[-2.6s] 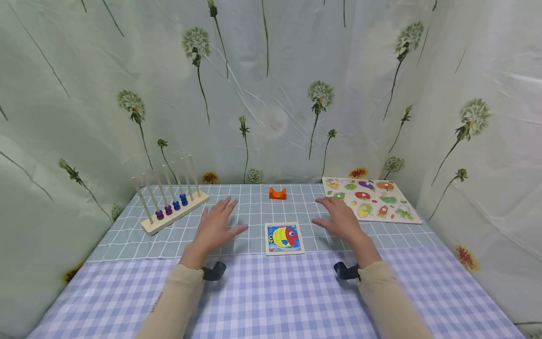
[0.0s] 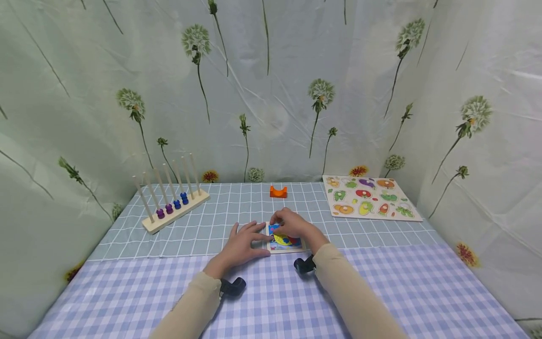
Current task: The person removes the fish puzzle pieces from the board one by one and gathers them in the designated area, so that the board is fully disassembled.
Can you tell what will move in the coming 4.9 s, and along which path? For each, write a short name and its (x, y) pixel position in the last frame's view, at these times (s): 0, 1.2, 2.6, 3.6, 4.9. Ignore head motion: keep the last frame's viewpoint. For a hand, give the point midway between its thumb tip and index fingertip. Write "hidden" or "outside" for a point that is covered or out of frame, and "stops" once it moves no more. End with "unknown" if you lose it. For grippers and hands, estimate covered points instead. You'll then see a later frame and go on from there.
blue corner puzzle piece: (274, 229) (274, 229) (275, 228) (277, 224) (310, 217)
right hand: (269, 231) (270, 230) (270, 229) (274, 221) (306, 216)

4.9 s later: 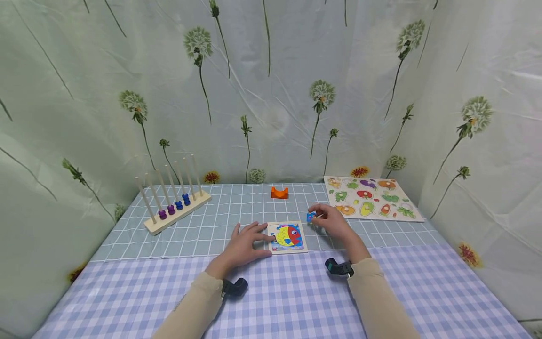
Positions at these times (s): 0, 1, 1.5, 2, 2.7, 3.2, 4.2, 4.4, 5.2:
blue, yellow and red edge puzzle piece: (285, 228) (285, 228) (285, 228) (285, 228) (285, 228) (285, 228) (285, 227) (284, 227) (313, 215)
right hand: (308, 217) (312, 222) (313, 220) (298, 217) (277, 230) (277, 230) (279, 227) (281, 225) (313, 211)

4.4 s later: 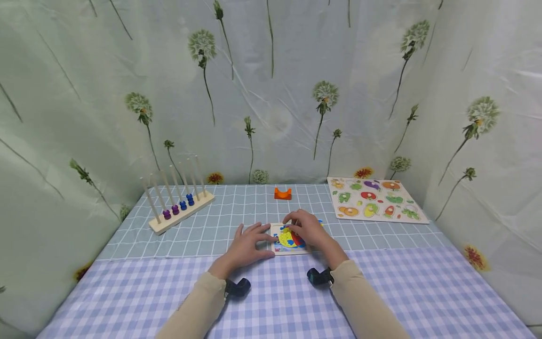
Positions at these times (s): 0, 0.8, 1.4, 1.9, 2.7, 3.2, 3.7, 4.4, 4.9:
blue, yellow and red edge puzzle piece: (287, 228) (316, 216) (332, 223) stops
right hand: (284, 226) (316, 212) (332, 221) (332, 222) (328, 218) (313, 219) (299, 225) (292, 234) (292, 233)

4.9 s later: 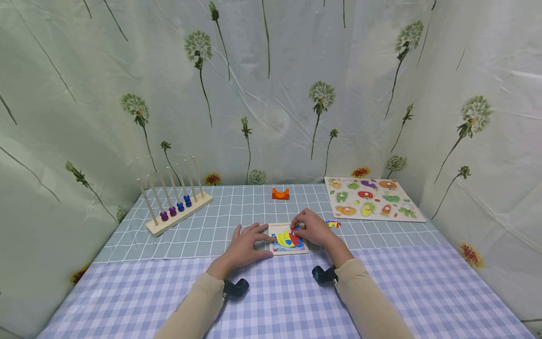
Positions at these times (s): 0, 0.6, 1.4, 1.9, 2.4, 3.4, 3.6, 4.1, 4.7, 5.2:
blue and red fish-eye puzzle piece: (297, 228) (297, 226) (311, 215) (327, 212) (343, 217) (349, 226) (349, 226) hidden hidden (349, 227)
right hand: (290, 233) (291, 226) (308, 211) (323, 206) (339, 210) (348, 221) (348, 219) (330, 210) (305, 212) (281, 228)

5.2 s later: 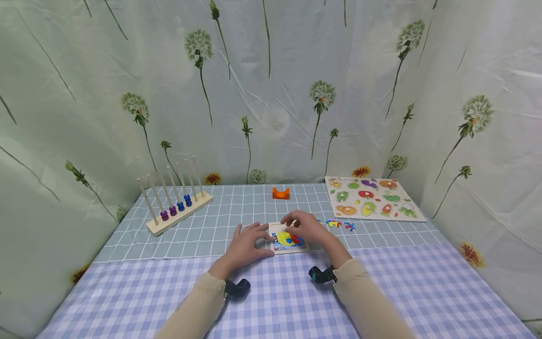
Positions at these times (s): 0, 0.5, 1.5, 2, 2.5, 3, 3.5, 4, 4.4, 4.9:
blue and yellow fish-tail puzzle piece: (277, 238) (277, 238) (278, 237) (279, 236) (284, 232) (304, 226) (317, 231) stops
right hand: (281, 228) (273, 237) (275, 236) (278, 232) (282, 227) (303, 224) (315, 228) (317, 231) (315, 229) (302, 227)

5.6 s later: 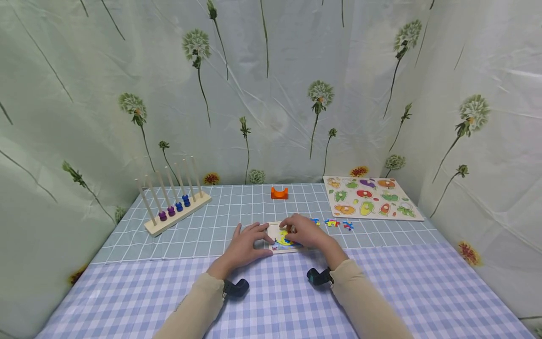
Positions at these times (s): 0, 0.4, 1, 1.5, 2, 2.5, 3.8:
yellow fish-body puzzle piece: (285, 236) (285, 236) (286, 235) (287, 233) (288, 233) (293, 228) (328, 229)
right hand: (281, 234) (280, 236) (280, 237) (281, 235) (283, 232) (289, 227) (327, 227)

